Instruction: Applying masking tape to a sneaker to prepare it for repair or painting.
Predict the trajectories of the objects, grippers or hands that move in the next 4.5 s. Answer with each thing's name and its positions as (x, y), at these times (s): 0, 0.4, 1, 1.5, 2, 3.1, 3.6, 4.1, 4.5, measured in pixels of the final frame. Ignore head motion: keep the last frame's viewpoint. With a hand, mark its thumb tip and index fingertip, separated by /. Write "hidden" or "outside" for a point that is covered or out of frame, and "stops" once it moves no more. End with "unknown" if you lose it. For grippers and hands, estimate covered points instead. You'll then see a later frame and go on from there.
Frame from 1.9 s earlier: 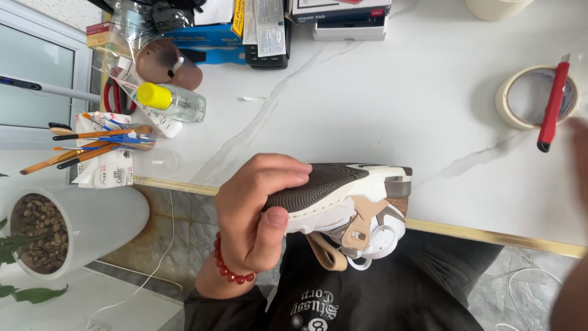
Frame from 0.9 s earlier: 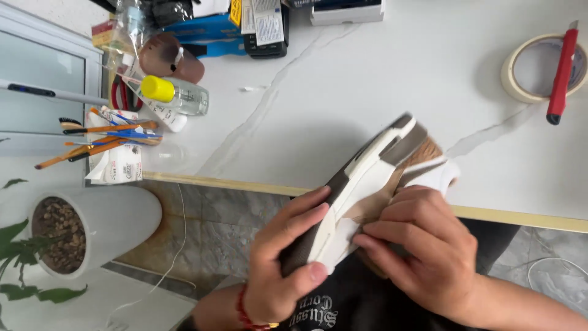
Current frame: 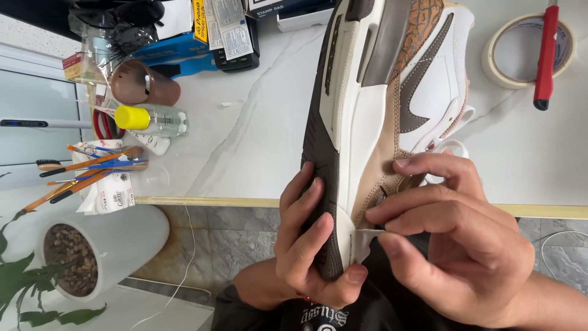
white and brown sneaker: (386, 120) (389, 122) (395, 123) (391, 126) (385, 126) (382, 129) (393, 130) (401, 132) (414, 134)
left hand: (354, 270)/(323, 214) (356, 273)/(325, 218) (353, 279)/(322, 218) (352, 273)/(322, 216) (348, 273)/(316, 219) (345, 272)/(315, 215) (339, 280)/(314, 217) stops
right hand: (383, 236)/(396, 229) (379, 246)/(416, 224) (381, 245)/(422, 182) (369, 246)/(379, 206) (371, 251)/(384, 238) (393, 218)/(411, 201) (367, 253)/(348, 260) (366, 244)/(354, 253) (348, 270)/(364, 242)

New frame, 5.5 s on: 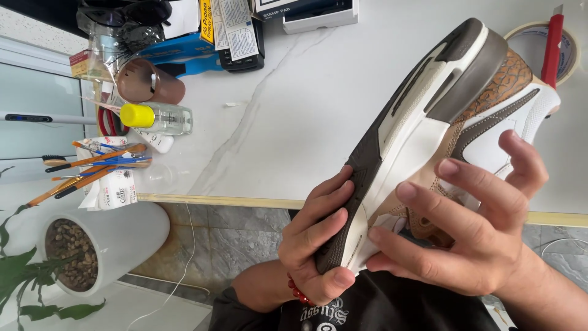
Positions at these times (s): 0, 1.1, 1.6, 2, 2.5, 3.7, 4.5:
white and brown sneaker: (436, 147) (398, 139) (389, 138) (378, 139) (363, 125) (327, 119) (328, 140)
left hand: (345, 276)/(341, 212) (338, 221)/(330, 174) (319, 205)/(313, 161) (294, 194)/(303, 150) (305, 211)/(293, 153) (305, 206)/(277, 165) (310, 217)/(280, 185)
right hand: (368, 268)/(374, 236) (358, 208)/(365, 176) (340, 255)/(342, 215) (327, 264)/(330, 218) (326, 234)/(325, 179) (324, 212)/(347, 165) (332, 223)/(327, 208)

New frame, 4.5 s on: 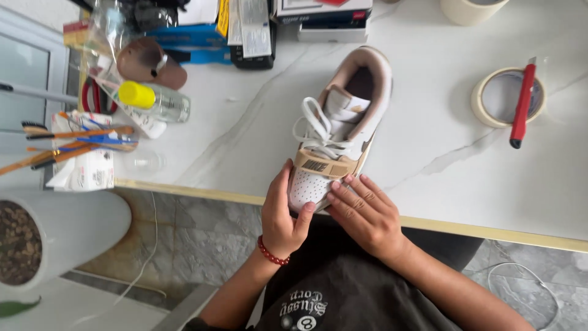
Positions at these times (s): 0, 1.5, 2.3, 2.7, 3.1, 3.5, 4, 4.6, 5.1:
white and brown sneaker: (338, 131) (341, 143) (372, 141) (372, 141) (375, 158) (388, 165) (399, 138) (410, 130) (414, 130)
narrow masking tape roll: (508, 97) (508, 97) (508, 97) (508, 97) (508, 97) (508, 97) (508, 97) (508, 97) (560, 98)
red utility knife: (523, 104) (523, 104) (523, 104) (523, 104) (523, 104) (523, 104) (543, 111) outside outside
left hand: (312, 200)/(286, 167) (332, 201)/(294, 168) (343, 205)/(316, 191) (303, 181)/(300, 141) (318, 192)/(316, 152) (317, 192)/(334, 152) (355, 173)/(355, 134) (367, 166)/(366, 130) (372, 170)/(367, 132)
right hand: (329, 211)/(328, 194) (360, 116)/(370, 102) (410, 132)/(416, 98) (428, 165)/(426, 136) (415, 326)/(402, 315) outside/(371, 324) (536, 107)/(567, 95) outside (541, 139)/(544, 128)

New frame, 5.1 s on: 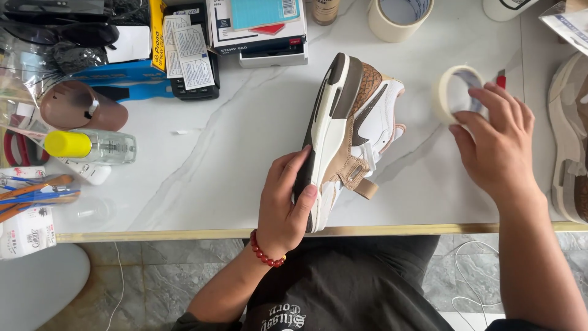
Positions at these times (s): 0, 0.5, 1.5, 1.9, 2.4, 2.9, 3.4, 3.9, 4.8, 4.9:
white and brown sneaker: (347, 140) (350, 134) (344, 128) (344, 128) (344, 128) (344, 128) (344, 128) (344, 128) (342, 131) (340, 131)
narrow masking tape roll: (462, 95) (396, 200) (370, 205) (373, 209) (389, 220) (398, 207) (391, 200) (377, 197) (371, 183) (378, 185)
left hand: (313, 185)/(305, 148) (311, 209)/(299, 174) (355, 227)/(352, 215) (346, 225)/(341, 222) (334, 227)/(339, 218) (332, 235)/(328, 233) (326, 233)/(331, 230) (310, 216)/(309, 207) (319, 213)/(309, 198) (336, 218)/(320, 192)
right hand: (455, 131)/(455, 122) (422, 223)/(402, 196) (364, 244)/(361, 203) (372, 239)/(378, 192) (371, 236)/(369, 214) (379, 236)/(363, 221) (366, 227)/(366, 211) (354, 211)/(355, 194) (353, 208)/(355, 191) (357, 219)/(356, 200)

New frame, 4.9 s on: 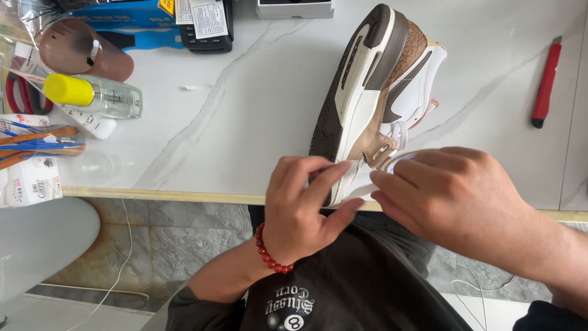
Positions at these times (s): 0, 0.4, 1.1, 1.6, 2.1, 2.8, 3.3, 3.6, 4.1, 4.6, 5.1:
narrow masking tape roll: (412, 164) (397, 213) (386, 288) (389, 264) (425, 260) (428, 198) (429, 187) (421, 183) (412, 184) (407, 184) (408, 187)
left hand: (359, 196)/(345, 167) (373, 239)/(361, 232) (350, 291)/(334, 278) (371, 283)/(354, 284) (363, 253)/(349, 252) (342, 191)/(338, 192) (327, 180)/(321, 172) (342, 181)/(329, 175) (336, 179)/(328, 175) (331, 184)/(319, 171) (335, 188)/(319, 151)
right hand: (381, 199)/(383, 178) (390, 244)/(396, 228) (369, 267)/(361, 262) (379, 284)/(346, 258) (375, 257)/(377, 252) (361, 183)/(370, 186) (357, 177)/(368, 178) (358, 173)/(368, 175) (353, 167)/(364, 173) (352, 167)/(369, 171) (355, 169)/(373, 177)

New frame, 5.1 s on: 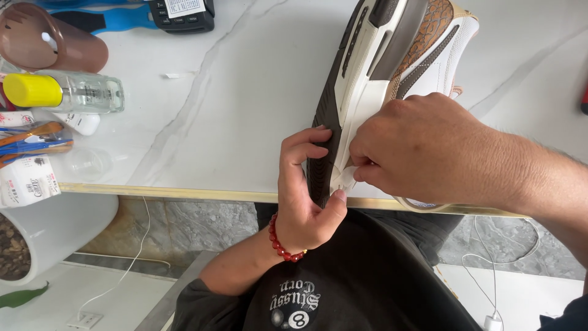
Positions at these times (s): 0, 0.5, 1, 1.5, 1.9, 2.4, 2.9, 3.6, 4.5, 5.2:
white and brown sneaker: (384, 83) (385, 84) (385, 82) (388, 86) (391, 90) (388, 91) (387, 99) stops
narrow masking tape roll: (424, 195) (422, 196) (418, 199) (409, 195) (402, 200) (394, 205) (386, 210) (409, 215) hidden hidden
left hand: (338, 189)/(320, 149) (353, 183)/(323, 151) (342, 175)/(322, 149) (341, 168)/(322, 151) (347, 179)/(326, 147) (347, 177)/(328, 147) (346, 183)/(332, 134) (355, 198)/(342, 189) (343, 201)/(334, 199) (352, 185)/(333, 199)
right hand: (362, 171)/(383, 179) (362, 177)/(380, 181) (356, 168)/(378, 173) (358, 168)/(381, 173) (367, 164)/(387, 167) (383, 168)/(382, 165) (371, 178)/(377, 173) (376, 197)/(381, 195) (373, 184)/(384, 179) (368, 182)/(382, 184)

